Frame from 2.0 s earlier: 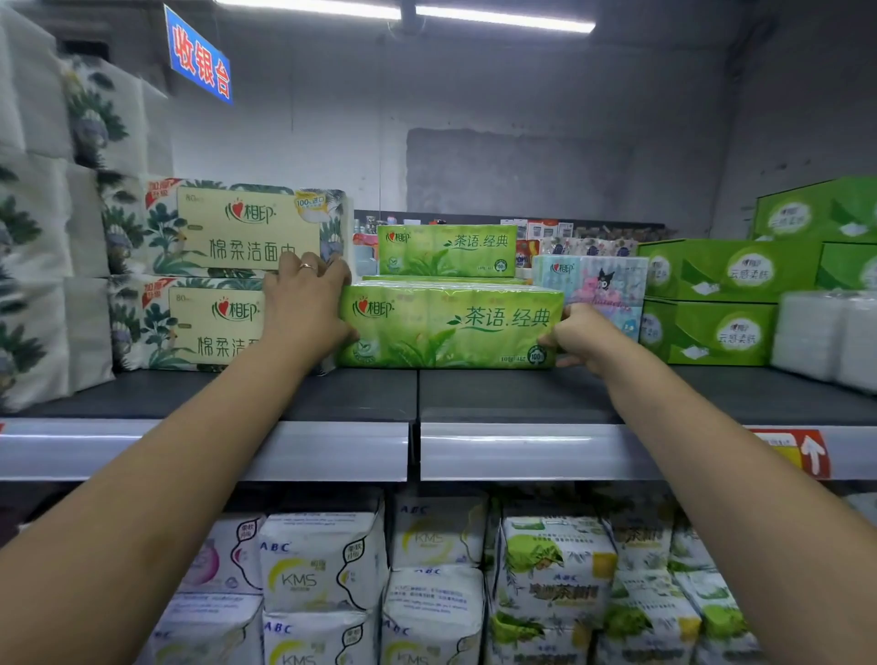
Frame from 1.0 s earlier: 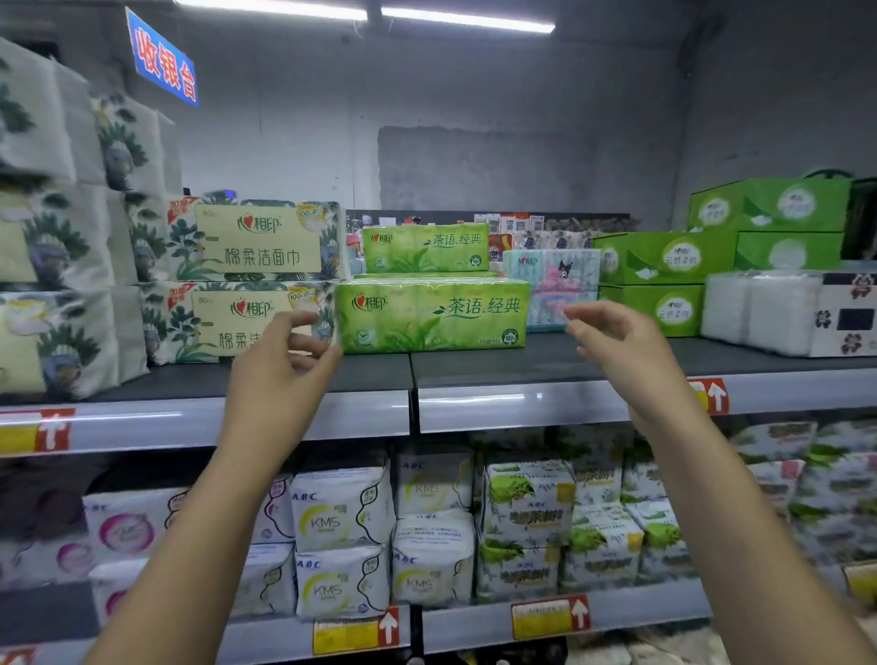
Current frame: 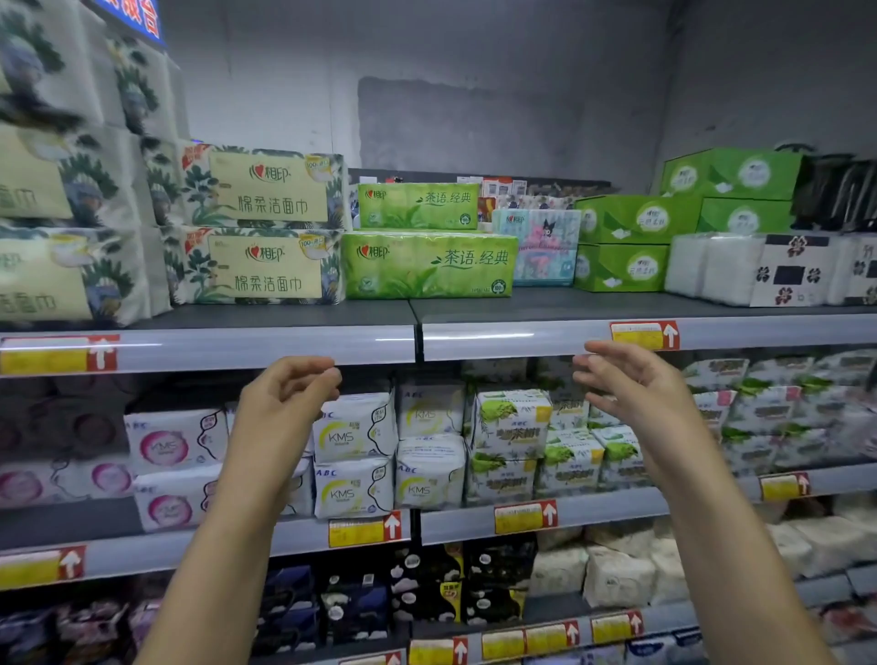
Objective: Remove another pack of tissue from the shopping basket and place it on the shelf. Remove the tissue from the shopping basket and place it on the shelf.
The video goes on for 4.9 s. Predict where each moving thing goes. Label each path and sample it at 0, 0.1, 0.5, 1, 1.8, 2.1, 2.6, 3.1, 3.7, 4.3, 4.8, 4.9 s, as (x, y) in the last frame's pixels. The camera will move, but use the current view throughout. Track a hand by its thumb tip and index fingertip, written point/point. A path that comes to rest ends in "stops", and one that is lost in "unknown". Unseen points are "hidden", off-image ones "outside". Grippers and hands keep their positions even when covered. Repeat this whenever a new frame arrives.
left hand: (334, 370)/(337, 362) (344, 383)/(348, 378) (426, 433)/(428, 429) (477, 501)/(483, 496) (419, 604)/(418, 607) outside outside outside outside outside outside outside
right hand: (588, 357)/(583, 343) (597, 364)/(591, 352) (645, 405)/(637, 394) (709, 472)/(699, 463) (603, 598)/(598, 590) (570, 654)/(562, 645) outside outside outside outside outside outside

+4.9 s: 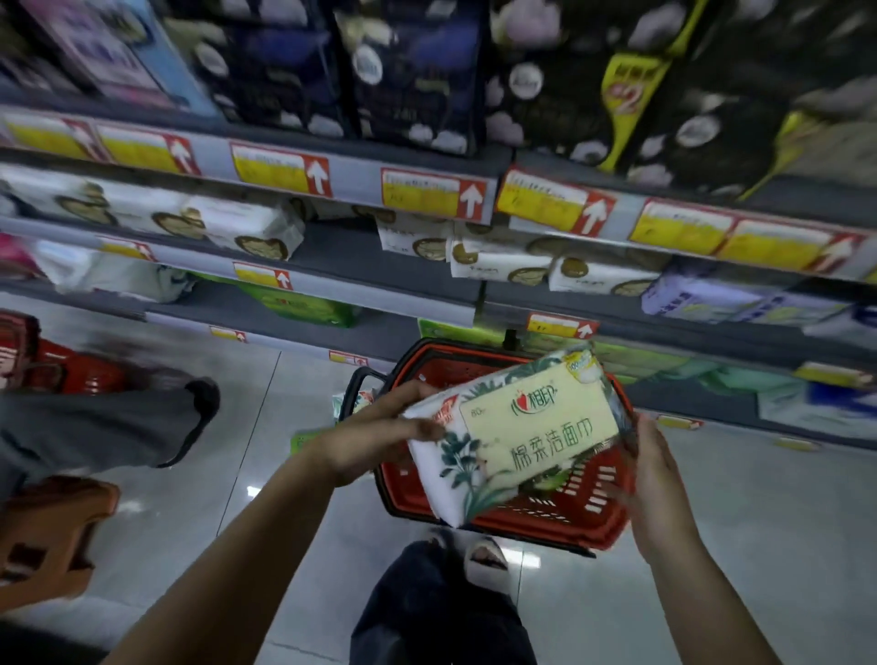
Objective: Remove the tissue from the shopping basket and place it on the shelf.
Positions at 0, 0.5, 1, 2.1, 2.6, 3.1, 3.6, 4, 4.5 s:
leaf-print cream face towel pack: (521, 431) (721, 427) hidden hidden hidden hidden hidden hidden hidden
left hand: (441, 439)/(444, 413) (500, 453)/(515, 288) unknown

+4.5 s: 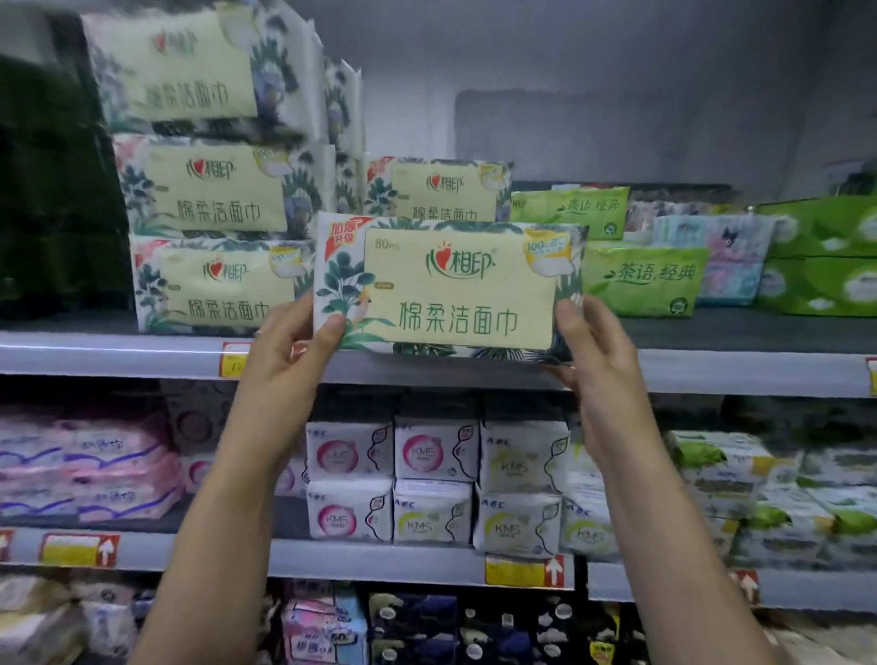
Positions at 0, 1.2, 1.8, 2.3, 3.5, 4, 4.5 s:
leaf-print cream face towel pack: (448, 288) (424, 288) (423, 287) (423, 287) (423, 287) (423, 287) hidden
left hand: (344, 314)/(354, 282) (360, 301)/(338, 289) (357, 319)/(360, 312) (390, 362)/(400, 359) (693, 622)/(724, 617) outside outside
right hand: (559, 308)/(573, 296) (487, 290)/(508, 271) (525, 302)/(526, 274) (626, 375)/(603, 373) outside outside outside

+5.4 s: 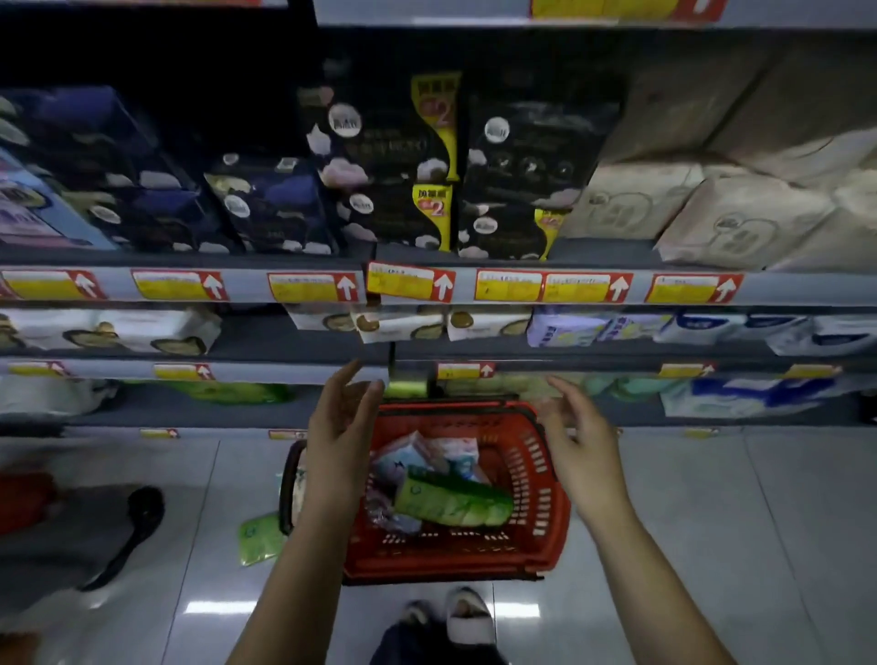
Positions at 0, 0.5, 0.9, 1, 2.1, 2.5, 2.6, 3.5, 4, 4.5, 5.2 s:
long green tissue pack: (454, 499) (454, 499) (454, 499) (454, 499) (455, 497) (461, 471) (470, 462) (502, 432) (555, 397) (509, 321) hidden
left hand: (385, 380)/(371, 358) (390, 456)/(372, 430) (405, 480)/(391, 464) (408, 480)/(395, 468) (409, 500)/(400, 477) (416, 496)/(391, 457) (421, 495)/(396, 460) (379, 463)/(377, 428) (316, 357)/(329, 311) unknown
right hand: (544, 400)/(539, 376) (488, 459)/(500, 433) (478, 482)/(484, 465) (471, 486)/(475, 466) (445, 503)/(452, 475) (467, 477)/(479, 454) (471, 472)/(483, 450) (565, 490)/(541, 468) (612, 500)/(579, 449) outside/(825, 324) unknown

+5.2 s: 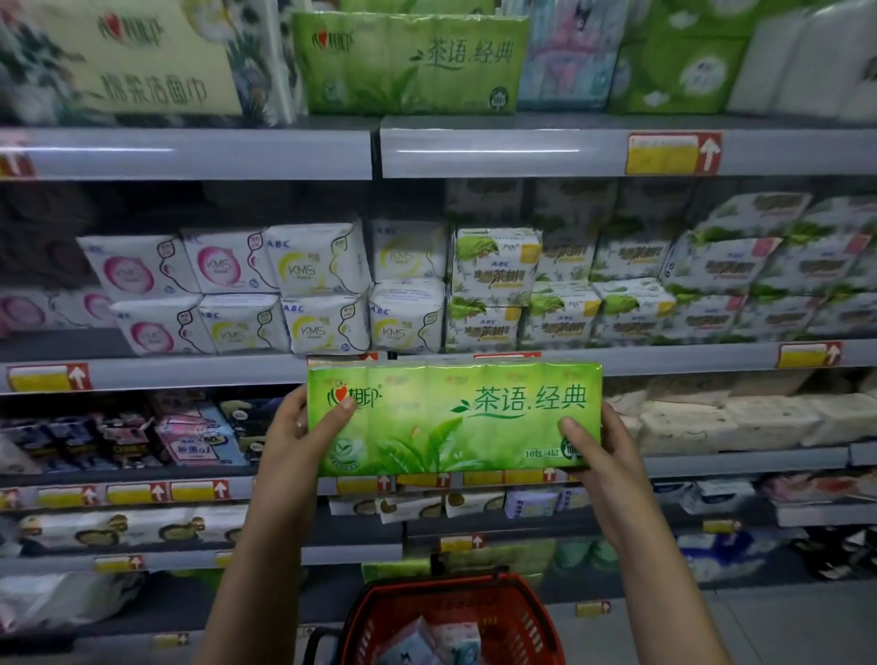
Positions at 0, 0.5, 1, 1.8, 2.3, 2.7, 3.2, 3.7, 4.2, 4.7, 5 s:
long green tissue pack: (455, 417) (511, 356) (506, 300) (462, 44) (457, 17) (439, 55) (423, 63) (409, 63) stops
left hand: (348, 405)/(339, 382) (400, 349)/(377, 328) (397, 288)/(371, 277) (303, 22)/(290, 4) outside (336, 40)/(313, 69) (312, 45)/(289, 49) (303, 43)/(304, 74) (311, 8)/(311, 55) (319, 61)/(322, 67) (280, 81)/(301, 78)
right hand: (568, 430)/(565, 390) (624, 364)/(614, 335) (631, 309)/(623, 274) (605, 38)/(603, 30) (552, 23)/(556, 30) (531, 55)/(550, 56) (494, 70)/(524, 74) (488, 70)/(514, 83) (492, 65)/(547, 16) (533, 30)/(537, 30) (584, 59)/(581, 57)

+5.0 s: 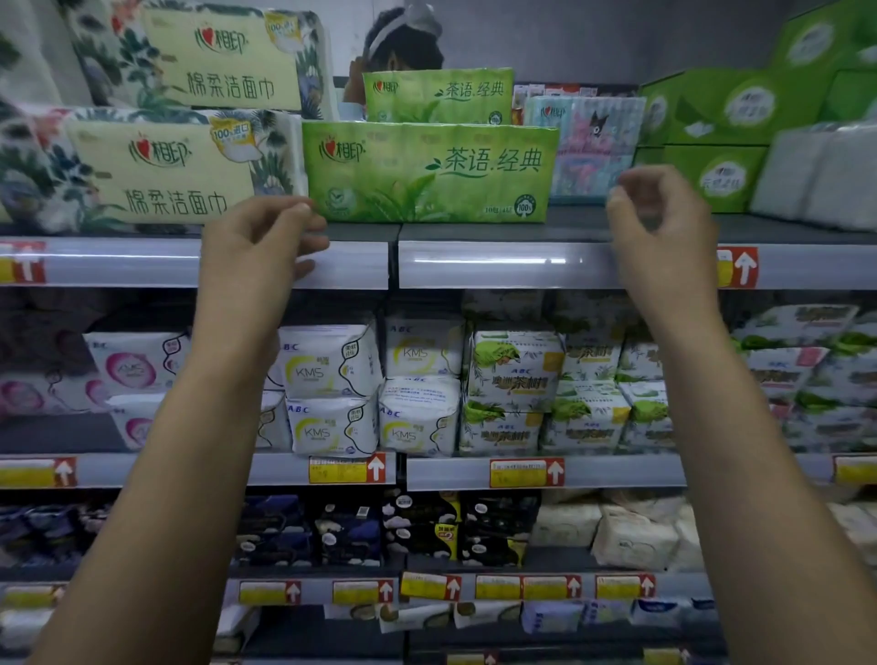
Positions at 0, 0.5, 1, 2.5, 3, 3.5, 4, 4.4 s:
left hand: (299, 206)/(321, 203) (270, 250)/(304, 252) (297, 341)/(324, 337) (418, 628)/(408, 582) outside outside outside outside
right hand: (613, 186)/(609, 181) (618, 282)/(604, 276) (636, 384)/(628, 378) (620, 609)/(616, 564) outside outside outside outside

